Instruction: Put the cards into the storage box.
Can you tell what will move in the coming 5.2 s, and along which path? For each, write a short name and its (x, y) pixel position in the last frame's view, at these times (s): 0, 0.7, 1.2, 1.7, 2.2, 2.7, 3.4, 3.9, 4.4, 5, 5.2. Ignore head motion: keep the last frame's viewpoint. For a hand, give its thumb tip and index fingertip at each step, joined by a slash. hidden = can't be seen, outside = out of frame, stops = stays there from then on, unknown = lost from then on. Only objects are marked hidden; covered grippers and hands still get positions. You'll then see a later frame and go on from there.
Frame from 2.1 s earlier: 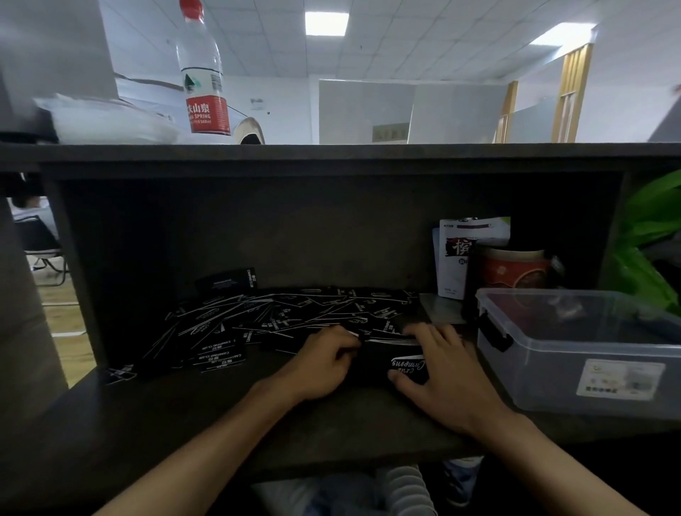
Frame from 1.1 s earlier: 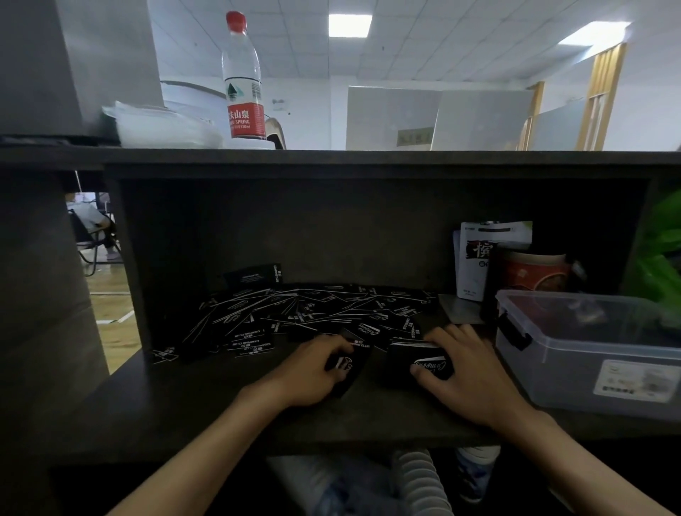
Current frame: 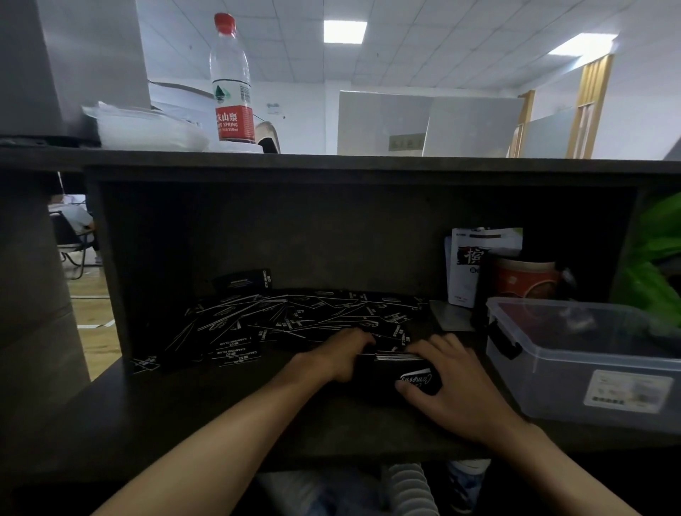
stack of black cards: (398, 375) (399, 372) (352, 363) (326, 370) (327, 370) (328, 372) (323, 364) stops
black card: hidden hidden hidden (237, 340) (249, 340) (271, 346) hidden hidden hidden hidden hidden
black card: hidden hidden hidden hidden hidden hidden hidden hidden (244, 318) (240, 301) (237, 285)
left hand: (363, 372)/(375, 347) (371, 338)/(377, 336) (347, 317)/(355, 321) (232, 343)/(224, 344) (234, 337)/(239, 341) (239, 353)/(241, 331) (290, 339)/(312, 333) (233, 299)/(228, 294) (229, 320)/(243, 319) (256, 315)/(221, 311) (231, 312)/(235, 310)
right hand: (397, 383)/(399, 354) (396, 382)/(401, 351) (340, 371)/(348, 333) (319, 372)/(331, 345) (320, 375)/(332, 350) (320, 375)/(332, 350) (319, 374)/(333, 335) (309, 371)/(322, 340) stops

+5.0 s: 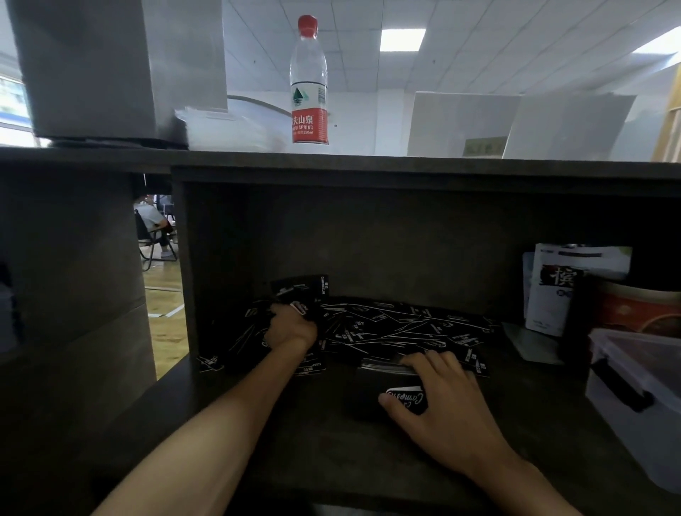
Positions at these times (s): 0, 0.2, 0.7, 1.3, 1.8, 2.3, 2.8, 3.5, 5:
black card: (300, 307) (300, 291) (349, 338) hidden hidden hidden hidden hidden hidden
black card: hidden hidden (296, 302) (296, 302) (304, 300) (309, 298) (316, 315) hidden hidden
left hand: (315, 323)/(281, 315) (293, 318)/(297, 317) (313, 331)/(321, 336) (316, 371)/(303, 345) (350, 354)/(369, 359) (315, 313)/(304, 293) (304, 296)/(303, 291) (371, 344)/(389, 380) (331, 334)/(303, 325)
right hand: (382, 394)/(393, 363) (383, 395)/(394, 363) (381, 398)/(394, 366) (381, 398)/(387, 357) (379, 400)/(387, 352) (379, 406)/(387, 337) (379, 403)/(383, 352) (383, 406)/(391, 356) (378, 409)/(383, 360)

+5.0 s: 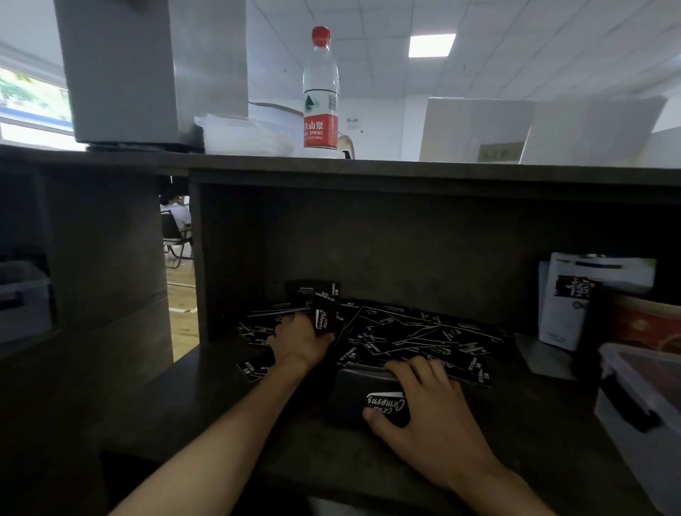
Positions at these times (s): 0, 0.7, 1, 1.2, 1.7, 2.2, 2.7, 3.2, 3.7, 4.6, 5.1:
black card: hidden (303, 341) (308, 340) (309, 341) (307, 335) (333, 375) hidden hidden hidden hidden hidden
black card: hidden hidden hidden hidden hidden hidden (300, 342) (338, 379) hidden hidden hidden
black card: hidden hidden hidden hidden hidden hidden hidden hidden hidden (319, 375) (308, 338)
left hand: (334, 334)/(308, 324) (344, 350)/(365, 372) (314, 345)/(289, 343) (312, 354)/(286, 342) (296, 351)/(282, 330) (320, 349)/(337, 348) (297, 351)/(276, 344) (338, 365)/(358, 368) (316, 364)/(278, 356) (320, 339)/(328, 350) (298, 356)/(291, 355)

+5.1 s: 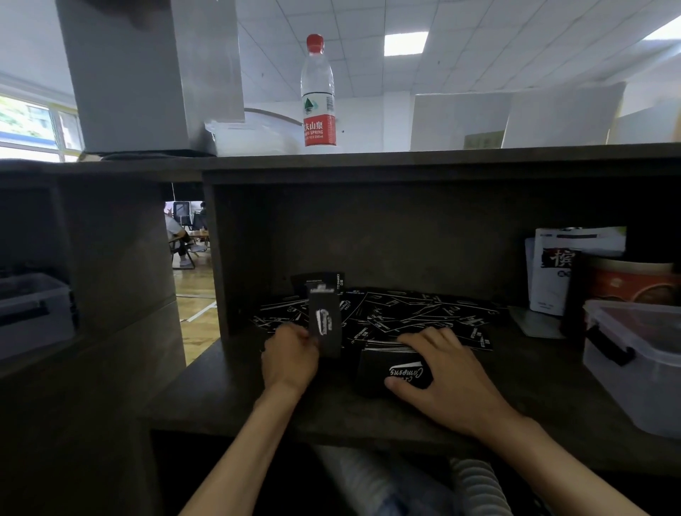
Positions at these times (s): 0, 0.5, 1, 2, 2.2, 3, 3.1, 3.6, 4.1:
black card: (325, 320) (361, 352) hidden hidden hidden hidden hidden hidden hidden
black card: hidden hidden (328, 345) (360, 351) hidden hidden hidden hidden hidden
left hand: (317, 337)/(310, 336) (359, 335)/(378, 332) (323, 337)/(290, 333) (354, 339)/(375, 350) (355, 312)/(375, 337) (335, 333)/(351, 333) (347, 336)/(366, 339) (336, 322)/(314, 322) (339, 315)/(324, 318)

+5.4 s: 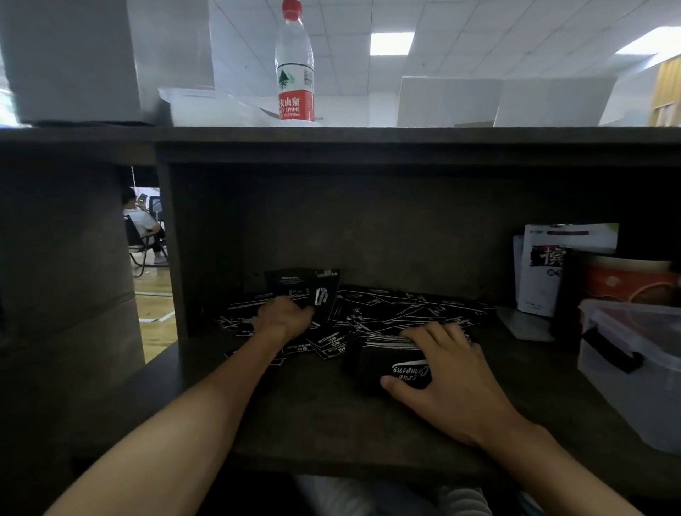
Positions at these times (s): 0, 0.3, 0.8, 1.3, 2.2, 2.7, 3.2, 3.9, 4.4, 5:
black card: (321, 296) (318, 290) (357, 341) hidden hidden hidden hidden hidden hidden hidden
black card: hidden hidden hidden hidden hidden (331, 344) (362, 336) hidden hidden hidden
black card: hidden hidden hidden hidden hidden hidden hidden (332, 346) (348, 354) hidden
left hand: (315, 306)/(302, 322) (317, 299)/(306, 306) (346, 310)/(364, 329) (338, 343)/(327, 331) (329, 319)/(344, 315) (324, 335)/(332, 337) (335, 337)/(348, 316) (327, 333)/(329, 335) (335, 349)/(355, 344) (339, 344)/(352, 347)

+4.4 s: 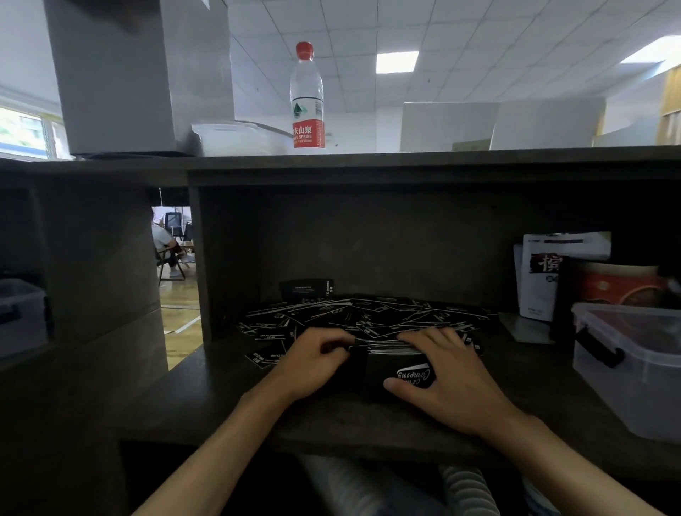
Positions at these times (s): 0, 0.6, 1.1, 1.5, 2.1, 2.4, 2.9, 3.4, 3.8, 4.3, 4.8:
stack of black cards: (399, 369) (399, 370) (396, 368) (398, 367) (397, 366) (402, 365) (401, 365) (400, 366) (398, 364) (389, 362) (369, 361)
black card: hidden (353, 359) (334, 322) (385, 309) hidden hidden hidden hidden hidden hidden hidden
black card: hidden hidden hidden hidden hidden (326, 339) (359, 344) hidden hidden hidden hidden
black card: hidden hidden hidden hidden hidden hidden hidden (327, 354) (324, 356) (335, 333) hidden
left hand: (345, 349)/(363, 344) (348, 344)/(360, 346) (331, 274)/(336, 285) (392, 308)/(401, 310) (383, 314)/(383, 343) (383, 326)/(395, 331) (361, 321)/(353, 320) (342, 349)/(327, 340) (335, 358)/(320, 324) (317, 327)/(319, 337) (324, 315)/(324, 332)
right hand: (387, 378)/(394, 330) (387, 379)/(394, 322) (386, 379)/(403, 314) (385, 381)/(410, 319) (386, 380)/(402, 324) (387, 379)/(403, 332) (389, 378)/(401, 330) (388, 378)/(401, 338) (388, 377)/(404, 335) (368, 376)/(400, 339) (348, 380)/(376, 333)

